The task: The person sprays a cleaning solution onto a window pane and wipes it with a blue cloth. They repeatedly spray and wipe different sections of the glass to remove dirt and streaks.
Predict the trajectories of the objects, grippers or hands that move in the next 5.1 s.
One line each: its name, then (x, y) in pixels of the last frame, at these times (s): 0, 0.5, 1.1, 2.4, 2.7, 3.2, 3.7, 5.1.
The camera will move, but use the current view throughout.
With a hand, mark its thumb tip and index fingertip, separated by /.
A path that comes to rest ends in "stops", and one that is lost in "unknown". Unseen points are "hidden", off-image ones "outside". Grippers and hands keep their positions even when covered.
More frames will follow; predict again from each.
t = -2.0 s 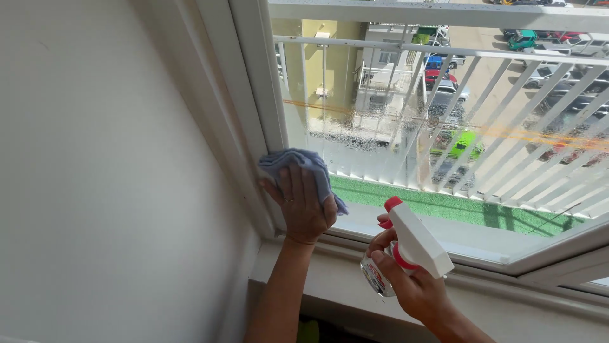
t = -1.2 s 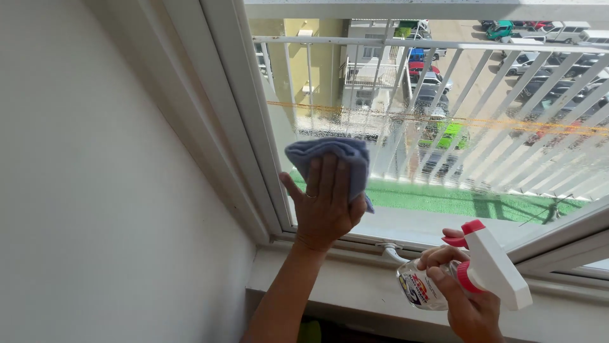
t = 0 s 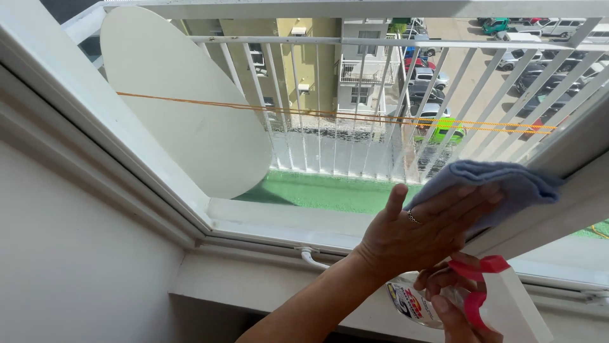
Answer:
blue cloth: (485, 191) (164, 138) (468, 150) (427, 232) (491, 63) (366, 92) (271, 60) (264, 114)
spray bottle with white and red trigger head: (468, 305) (418, 294) (434, 302) (464, 310) (441, 312) (420, 300) (382, 290) (378, 282)
left hand: (464, 224)/(499, 197) (210, 169)/(166, 129) (439, 190)/(499, 166) (389, 241)/(432, 240) (423, 115)/(524, 71) (336, 140)/(376, 105) (285, 129)/(289, 70) (316, 166)/(280, 115)
right hand: (424, 296)/(438, 280) (391, 285)/(399, 259) (389, 293)/(394, 287) (427, 295)/(445, 257) (410, 300)/(422, 260) (393, 288)/(411, 249) (357, 280)/(369, 249) (351, 272)/(350, 273)

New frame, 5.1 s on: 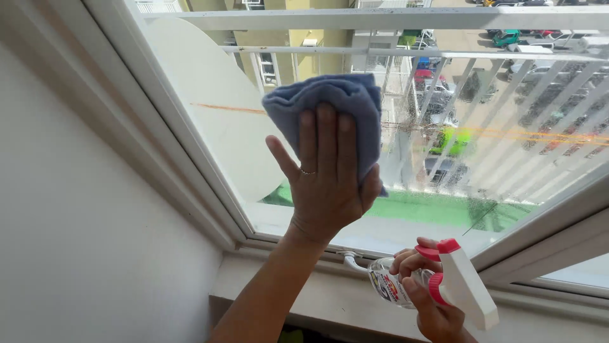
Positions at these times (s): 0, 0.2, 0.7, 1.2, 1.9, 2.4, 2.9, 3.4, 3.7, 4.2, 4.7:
blue cloth: (331, 119) (527, 139) (366, 120) (249, 192) (274, 177) (304, 196) (335, 181) (472, 233) (316, 193) (342, 222) (239, 148)
spray bottle with white and red trigger head: (433, 285) (460, 295) (459, 293) (414, 287) (381, 275) (419, 285) (450, 302) (516, 317) (508, 315) (452, 309) (439, 306)
left hand: (378, 169)/(348, 120) (493, 173)/(550, 154) (382, 178)/(379, 125) (278, 214)/(258, 187) (311, 202)/(280, 171) (324, 225)/(316, 194) (366, 214)/(348, 182) (457, 258)/(484, 242) (343, 220)/(332, 191) (366, 246)/(353, 220) (284, 180)/(245, 140)
right hand: (405, 274)/(402, 276) (428, 279)/(440, 252) (436, 281)/(448, 250) (390, 277)/(400, 245) (357, 276)/(366, 245) (393, 274)/(402, 248) (423, 288)/(421, 284) (490, 304)/(504, 269) (480, 298)/(494, 265) (420, 294)/(438, 263) (416, 294)/(409, 298)

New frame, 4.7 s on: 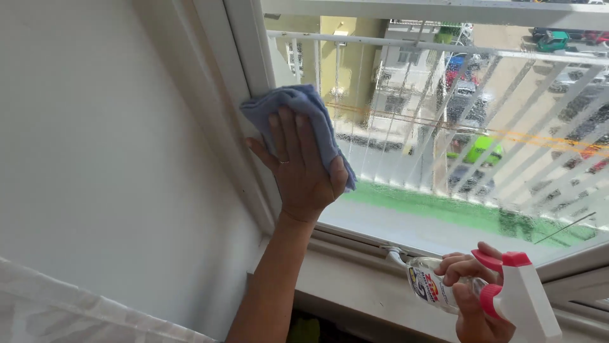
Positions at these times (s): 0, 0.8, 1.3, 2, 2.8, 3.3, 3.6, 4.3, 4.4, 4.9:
blue cloth: (298, 124) outside (365, 92) (340, 174) (498, 163) (437, 195) (433, 198) (427, 197) (427, 196) (421, 219)
spray bottle with white and red trigger head: (483, 295) (496, 293) (504, 300) (429, 279) (466, 320) (443, 256) (437, 255) (387, 245) (373, 237) (360, 229)
left hand: (337, 159)/(303, 117) (593, 183)/outside (393, 146)/(378, 92) (348, 203)/(351, 178) (456, 190)/(509, 175) (422, 227)/(438, 202) (397, 280)/(423, 226) (395, 265)/(396, 227) (386, 256)/(381, 229) (372, 246)/(369, 228)
right hand: (460, 281)/(450, 285) (467, 275)/(470, 254) (483, 285)/(473, 282) (409, 263)/(413, 258) (448, 298)/(453, 290) (410, 246)/(431, 228) (420, 258)/(424, 241) (400, 222)/(434, 199) (390, 211)/(430, 193) (403, 232)/(392, 219)

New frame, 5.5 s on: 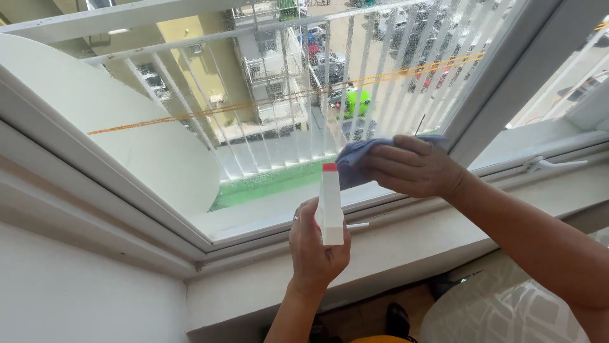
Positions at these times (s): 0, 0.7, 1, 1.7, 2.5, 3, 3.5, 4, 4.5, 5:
blue cloth: (381, 157) (434, 50) (375, 186) (386, 100) (307, 180) (265, 201) (231, 219) (193, 195) (233, 132) (382, 182)
spray bottle with white and red trigger head: (329, 210) (334, 211) (330, 219) (321, 228) (249, 238) (227, 249) (203, 255) (215, 260) (264, 239) (270, 237)
left hand: (343, 222)/(327, 201) (342, 224)/(332, 205) (346, 226)/(328, 207) (339, 229)/(327, 215) (270, 241)/(258, 231) (248, 251)/(227, 241) (230, 255)/(211, 246) (232, 257)/(219, 248) (279, 243)/(263, 233) (293, 242)/(272, 231)
right hand: (375, 178)/(371, 172) (450, 87)/(446, 60) (365, 208)/(348, 204) (397, 128)/(369, 112) (309, 196)/(291, 193) (268, 216)/(251, 217) (231, 235)/(207, 237) (194, 221)/(171, 211) (235, 156)/(205, 143) (386, 194)/(366, 192)

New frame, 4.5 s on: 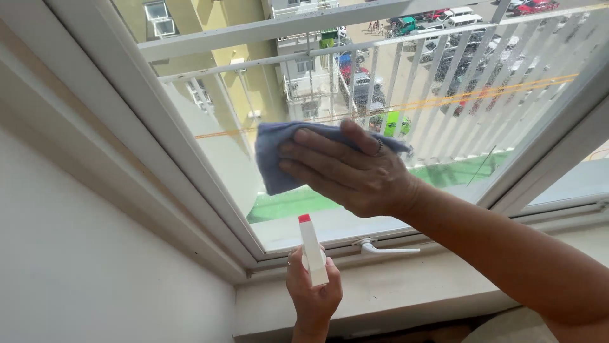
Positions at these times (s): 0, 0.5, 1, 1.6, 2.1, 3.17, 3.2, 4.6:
blue cloth: (309, 152) (435, 208) (437, 201) (408, 171) (358, 232) (302, 220) (300, 209) (289, 226)
spray bottle with white and red trigger head: (313, 253) (319, 252) (315, 255) (323, 257) (259, 281) (271, 273) stops
left hand: (327, 259)/(313, 248) (340, 260)/(321, 246) (332, 259)/(326, 251) (337, 261)/(325, 249) (277, 277)/(269, 270) (287, 268)/(279, 260) (286, 268)/(282, 261) (290, 272)/(277, 257)
right hand: (308, 174)/(284, 161) (438, 221)/(418, 217) (435, 216)/(420, 207) (413, 191)/(395, 182) (359, 248)/(346, 245) (303, 234)/(280, 224) (303, 228)/(280, 216) (280, 250)/(266, 239)

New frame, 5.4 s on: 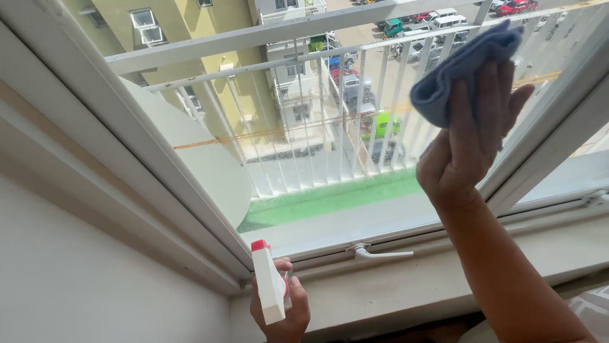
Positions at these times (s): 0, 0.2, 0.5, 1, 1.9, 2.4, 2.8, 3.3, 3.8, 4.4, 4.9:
blue cloth: (463, 74) (565, 65) (369, 93) (285, 258) (373, 188) (502, 114) (444, 215) (412, 193) (419, 84) (217, 205) (288, 86)
spray bottle with white and red trigger head: (272, 283) (265, 290) (243, 307) (221, 339) (313, 269) (360, 254) (366, 238) (366, 235) (341, 257) (252, 341) (276, 319)
left hand: (291, 278)/(284, 269) (287, 279)/(279, 265) (274, 290)/(265, 278) (253, 319)/(241, 308) (333, 269)/(326, 261) (386, 251)/(383, 236) (386, 242)/(380, 230) (387, 239)/(380, 229) (362, 258)/(355, 248) (291, 312)/(268, 306) (305, 305)/(299, 290)
right hand: (465, 129)/(457, 84) (536, 108)/(558, 69) (365, 146)/(361, 104) (295, 265)/(270, 270) (375, 205)/(353, 199) (512, 144)/(489, 128) (462, 229)/(441, 220) (423, 214)/(414, 199) (384, 151)/(419, 96) (250, 232)/(219, 214) (328, 117)/(294, 91)

